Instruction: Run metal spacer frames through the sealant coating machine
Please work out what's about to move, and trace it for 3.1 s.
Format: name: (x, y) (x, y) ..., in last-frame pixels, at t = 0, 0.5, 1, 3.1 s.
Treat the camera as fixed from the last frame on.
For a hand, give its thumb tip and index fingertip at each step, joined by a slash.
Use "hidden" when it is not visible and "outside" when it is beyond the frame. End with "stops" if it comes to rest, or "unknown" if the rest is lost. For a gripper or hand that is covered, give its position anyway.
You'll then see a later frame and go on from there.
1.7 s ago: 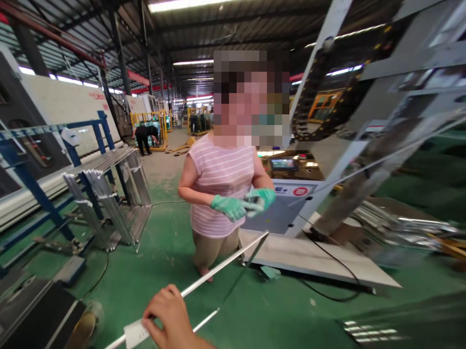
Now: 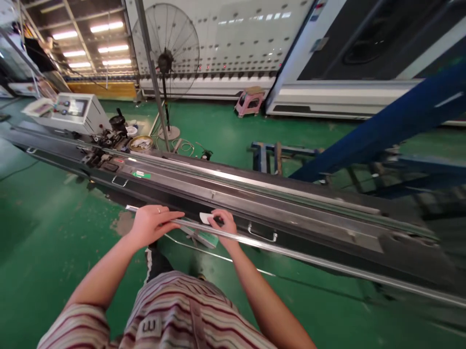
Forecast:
large rectangular metal spacer frame: (251, 242) (143, 160) (157, 176) (161, 144)
small white paper label: (206, 218) (168, 170) stops
left hand: (179, 226)/(184, 213) (124, 158)/(128, 159) (119, 170)/(123, 172) (123, 120)/(119, 112)
right hand: (210, 218)/(213, 218) (154, 156)/(158, 155) (149, 205)/(150, 204) (205, 156)/(217, 160)

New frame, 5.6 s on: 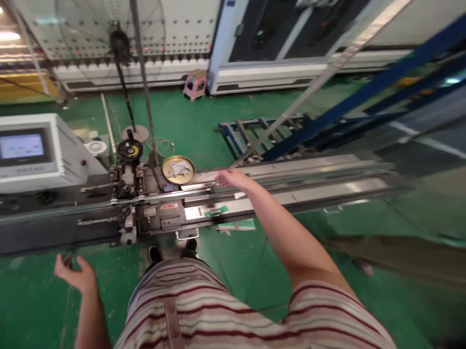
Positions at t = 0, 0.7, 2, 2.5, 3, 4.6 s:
large rectangular metal spacer frame: (237, 165) (133, 182) (337, 179) (321, 178) (237, 185) (183, 180)
left hand: (83, 260)/(62, 257) (43, 301)/(35, 296) (217, 181)/(188, 174) (246, 176)/(229, 163) (187, 184)/(176, 168) unknown
right hand: (219, 173)/(216, 179) (121, 200)/(120, 206) outside unknown

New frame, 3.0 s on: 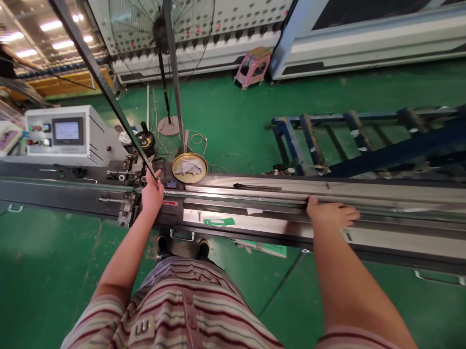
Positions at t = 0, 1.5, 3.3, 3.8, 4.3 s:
large rectangular metal spacer frame: (226, 195) (165, 178) (283, 208) (321, 216) (229, 197)
right hand: (311, 195)/(344, 199) (155, 180)/(154, 183) unknown

